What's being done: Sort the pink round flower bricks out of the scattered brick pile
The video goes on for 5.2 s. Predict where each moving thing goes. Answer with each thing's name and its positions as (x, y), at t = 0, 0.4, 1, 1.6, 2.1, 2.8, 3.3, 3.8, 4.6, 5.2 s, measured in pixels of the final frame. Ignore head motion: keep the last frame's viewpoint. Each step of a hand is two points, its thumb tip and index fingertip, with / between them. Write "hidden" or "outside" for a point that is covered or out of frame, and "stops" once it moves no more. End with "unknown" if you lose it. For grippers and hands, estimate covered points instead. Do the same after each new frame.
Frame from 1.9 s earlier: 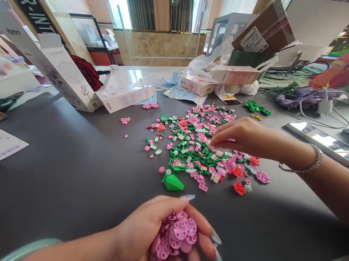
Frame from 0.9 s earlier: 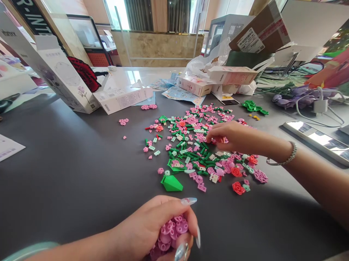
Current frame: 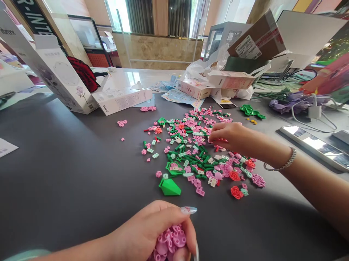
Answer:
left hand: (196, 207)/(189, 253) (196, 203)/(190, 253) (202, 205)/(190, 255) (193, 200)/(188, 244) (198, 214)/(187, 239) (197, 207)/(195, 252) (198, 208)/(196, 251) (197, 204)/(194, 251) (198, 207)/(195, 250) (184, 204)/(199, 238)
right hand: (212, 142)/(213, 148) (212, 140)/(208, 143) (211, 130)/(217, 133) (195, 228)/(197, 252) outside (227, 160)/(224, 165) (226, 173)/(232, 172) (230, 166)/(230, 175) (223, 164)/(229, 175) (211, 163)/(208, 173)

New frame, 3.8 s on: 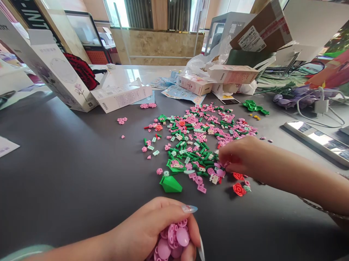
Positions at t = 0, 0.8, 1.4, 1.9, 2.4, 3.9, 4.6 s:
handful of pink round bricks: (172, 241) (172, 240) (169, 239) (163, 245) (165, 244) (170, 240) (170, 241)
left hand: (198, 202)/(195, 249) (199, 205)/(196, 249) (185, 202)/(200, 236) (189, 207)/(208, 250) (187, 208)/outside (183, 202)/(199, 238) (185, 205)/(201, 244)
right hand: (231, 163)/(232, 172) (225, 161)/(231, 172) (213, 160)/(209, 170) (183, 246)/outside outside (222, 172)/(231, 182) (218, 174)/(229, 180)

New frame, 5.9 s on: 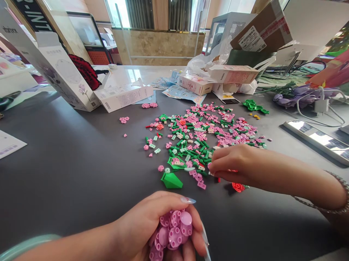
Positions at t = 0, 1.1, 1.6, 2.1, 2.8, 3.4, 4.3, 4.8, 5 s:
small white clip brick: (212, 173) (214, 172) (213, 172) (209, 190) stops
pink T-shaped brick: (202, 185) (202, 185) (202, 185) (198, 190) stops
right hand: (213, 173)/(223, 185) (225, 163)/(226, 174) (215, 174)/(220, 175) (217, 172)/(221, 176) (210, 156)/(230, 162) (209, 158)/(217, 165) (212, 155)/(227, 153) (220, 130)/(226, 137) (214, 140)/(222, 151)

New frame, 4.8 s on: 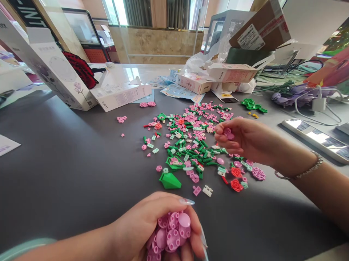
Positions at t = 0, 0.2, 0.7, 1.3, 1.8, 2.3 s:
right hand: (219, 129)/(225, 136) (213, 139)/(221, 151) (222, 160)/(221, 164) (219, 128)/(239, 133) (228, 135)/(251, 148) (238, 162)/(239, 162)

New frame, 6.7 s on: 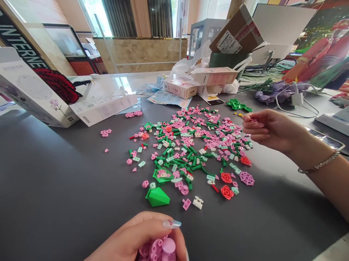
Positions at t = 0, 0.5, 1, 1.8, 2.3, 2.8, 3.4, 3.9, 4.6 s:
right hand: (246, 117)/(254, 121) (223, 148)/(233, 153) (226, 155)/(229, 159) (239, 128)/(250, 127) (232, 118)/(249, 132) unknown

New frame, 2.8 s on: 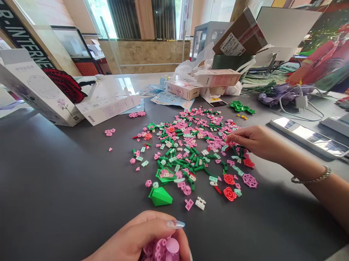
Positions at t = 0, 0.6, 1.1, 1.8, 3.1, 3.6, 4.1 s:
handful of pink round bricks: (161, 249) (161, 250) (161, 251) (161, 249) hidden hidden (156, 259)

